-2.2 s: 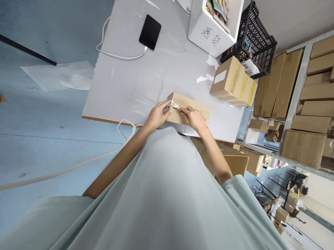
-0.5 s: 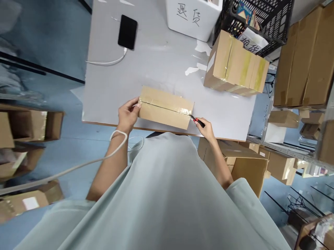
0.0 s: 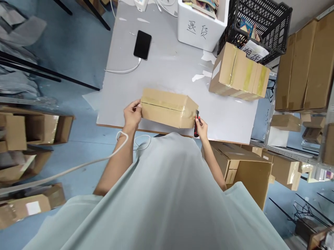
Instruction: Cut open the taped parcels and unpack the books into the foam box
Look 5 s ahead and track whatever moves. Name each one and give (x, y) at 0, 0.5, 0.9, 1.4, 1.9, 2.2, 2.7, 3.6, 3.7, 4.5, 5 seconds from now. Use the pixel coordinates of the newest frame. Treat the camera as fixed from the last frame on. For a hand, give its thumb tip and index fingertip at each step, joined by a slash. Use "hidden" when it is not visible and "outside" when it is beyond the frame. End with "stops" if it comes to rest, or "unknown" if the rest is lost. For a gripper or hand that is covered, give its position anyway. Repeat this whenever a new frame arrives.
brown cardboard parcel with clear tape: (169, 108) (188, 113) (186, 112) (188, 113) (187, 115) (186, 113) (187, 115) (184, 111) stops
red and black utility knife: (197, 124) (204, 117) (203, 117) (174, 118) (170, 121) (170, 119) (169, 128) (206, 122) (207, 121) stops
left hand: (141, 105)/(141, 101) (172, 112)/(173, 109) (173, 103)/(173, 97) (173, 104)/(173, 99) (171, 106)/(172, 101) (171, 105)/(172, 101) (171, 105)/(171, 101) (201, 117)/(204, 109) (201, 117)/(205, 110) (203, 117)/(206, 110) (203, 118)/(206, 112)
right hand: (197, 117)/(194, 121) (205, 119)/(205, 114) (200, 119)/(202, 113) (171, 119)/(175, 115) (170, 123)/(172, 124) (172, 125)/(173, 125) (172, 134)/(171, 135) (206, 123)/(204, 121) (206, 121)/(204, 119) (205, 120)/(206, 119) (205, 120)/(207, 121)

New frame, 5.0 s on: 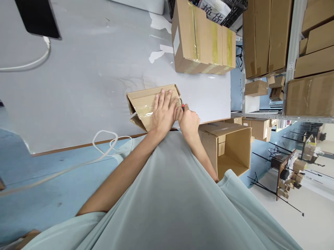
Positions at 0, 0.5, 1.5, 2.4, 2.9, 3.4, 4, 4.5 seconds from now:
brown cardboard parcel with clear tape: (153, 107) (154, 107) (154, 107) (155, 105) (167, 97) (142, 102) (143, 113) (142, 102)
red and black utility knife: (183, 106) (185, 108) (181, 102) (194, 111) stops
left hand: (178, 106)/(180, 98) (178, 106)/(179, 97) (176, 108)/(178, 99) (119, 111)/(122, 105) (137, 95)/(144, 103) (89, 99)/(108, 110) (124, 133)/(121, 117) (132, 128)/(128, 109)
right hand: (181, 108)/(183, 108) (186, 112)/(186, 114) (183, 106)/(182, 106) (168, 103)/(172, 89) (194, 94)/(197, 88) (168, 103)/(167, 99) (170, 94)/(168, 95) (161, 91)/(154, 85)

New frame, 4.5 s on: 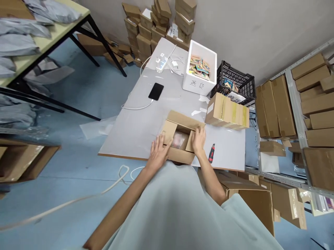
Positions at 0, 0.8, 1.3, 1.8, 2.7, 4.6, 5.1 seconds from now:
brown cardboard parcel with clear tape: (181, 138) (178, 146) (181, 139) (182, 141) (182, 136) (184, 139) (184, 139)
bunch of small colorful books: (180, 140) (180, 140) (178, 138) (181, 143) (187, 140) (216, 137) (216, 130)
left hand: (166, 154)/(172, 140) (164, 153)/(166, 143) (179, 145)/(183, 141) (181, 142)/(181, 142) (178, 140)/(186, 136) (223, 152)/(223, 145) (207, 137)/(207, 129)
right hand: (195, 133)/(192, 129) (192, 157)/(196, 145) (189, 150)/(194, 136) (192, 152)/(194, 139) (191, 142)/(188, 144) unknown

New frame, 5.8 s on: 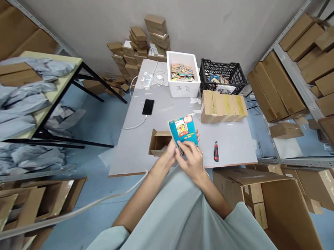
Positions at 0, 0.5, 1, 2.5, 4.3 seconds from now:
bunch of small colorful books: (184, 133) (202, 135) (198, 138) (188, 100) (173, 65)
left hand: (184, 128)/(190, 126) (206, 145)/(205, 139) (203, 149)/(202, 141) (182, 109)/(179, 103) (174, 72)/(172, 67)
right hand: (177, 150)/(173, 143) (196, 137)/(192, 139) (192, 141)/(188, 145) (195, 108)/(193, 106) (181, 69)/(182, 68)

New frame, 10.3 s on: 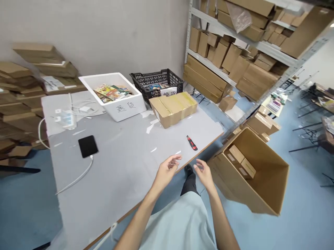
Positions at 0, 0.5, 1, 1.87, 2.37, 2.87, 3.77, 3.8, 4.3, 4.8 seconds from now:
brown cardboard parcel with yellow tape: (188, 102) (187, 95) (187, 98) (166, 139) (154, 158) (155, 155) (157, 152) (157, 152) (152, 149) (157, 155)
left hand: (178, 164)/(181, 156) (187, 113)/(186, 113) (188, 113)/(187, 114) (153, 142)/(149, 143) (150, 177)/(141, 174) unknown
right hand: (193, 164)/(194, 159) (181, 101)/(187, 98) (187, 104)/(193, 100) (182, 151)/(175, 137) (170, 163)/(168, 144) (169, 155)/(172, 149) (178, 143)/(177, 148) (178, 142)/(177, 148) (175, 133)/(170, 139) (177, 144)/(175, 146)

